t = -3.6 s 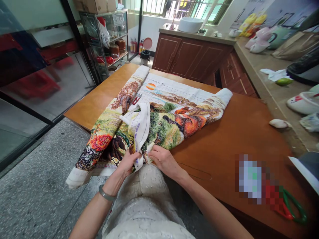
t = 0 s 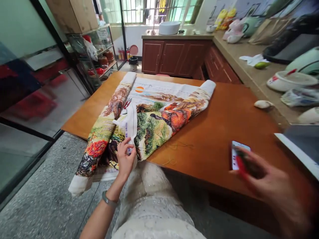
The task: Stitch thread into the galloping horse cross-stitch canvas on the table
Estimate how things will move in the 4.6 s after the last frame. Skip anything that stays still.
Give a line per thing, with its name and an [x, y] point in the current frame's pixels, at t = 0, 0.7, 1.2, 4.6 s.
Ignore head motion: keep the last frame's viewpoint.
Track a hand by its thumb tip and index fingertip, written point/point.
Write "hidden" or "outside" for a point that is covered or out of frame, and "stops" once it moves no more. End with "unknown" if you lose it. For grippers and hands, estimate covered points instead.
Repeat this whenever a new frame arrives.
horse cross-stitch canvas: [144, 121] [141, 120] [141, 120] [156, 134]
red and green scissors: [248, 164] [158, 162] [164, 167] [217, 123]
left hand: [133, 148]/[135, 148] [135, 149]/[136, 152] [132, 149]/[134, 153] [158, 177]/[161, 173]
right hand: [232, 167]/[235, 148] [160, 167]/[153, 154] [167, 173]/[159, 160] [259, 156]/[257, 161]

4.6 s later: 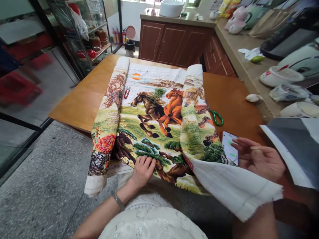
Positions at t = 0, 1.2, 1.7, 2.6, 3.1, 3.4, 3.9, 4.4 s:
horse cross-stitch canvas: [152, 123] [152, 123] [152, 122] [152, 122] [152, 119] [139, 112] [142, 113] [142, 113]
needle with thread: hidden hidden hidden [222, 168] [172, 139] [142, 122] [151, 150] [149, 152]
left hand: [153, 164]/[156, 161] [152, 163]/[153, 166] [156, 162]/[158, 158] [155, 159]/[158, 159] [149, 152]/[150, 149] [145, 143]/[145, 138] [149, 144]/[148, 137] [149, 143]/[147, 139]
right hand: [250, 143]/[246, 148] [192, 145]/[191, 148] [192, 145]/[190, 148] [229, 163]/[228, 163] [227, 138]/[222, 146] [146, 122]/[145, 124] [153, 149]/[150, 150] [150, 152]/[150, 153]

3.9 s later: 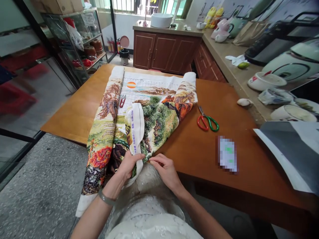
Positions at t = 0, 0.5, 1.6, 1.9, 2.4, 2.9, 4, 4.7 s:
right hand: [151, 161]/[148, 161] [148, 163]/[147, 165] [147, 161]/[146, 164] [146, 161]/[146, 164] [146, 161]/[146, 162] [147, 161]/[146, 163] [146, 159]/[145, 162] [148, 154]/[148, 157]

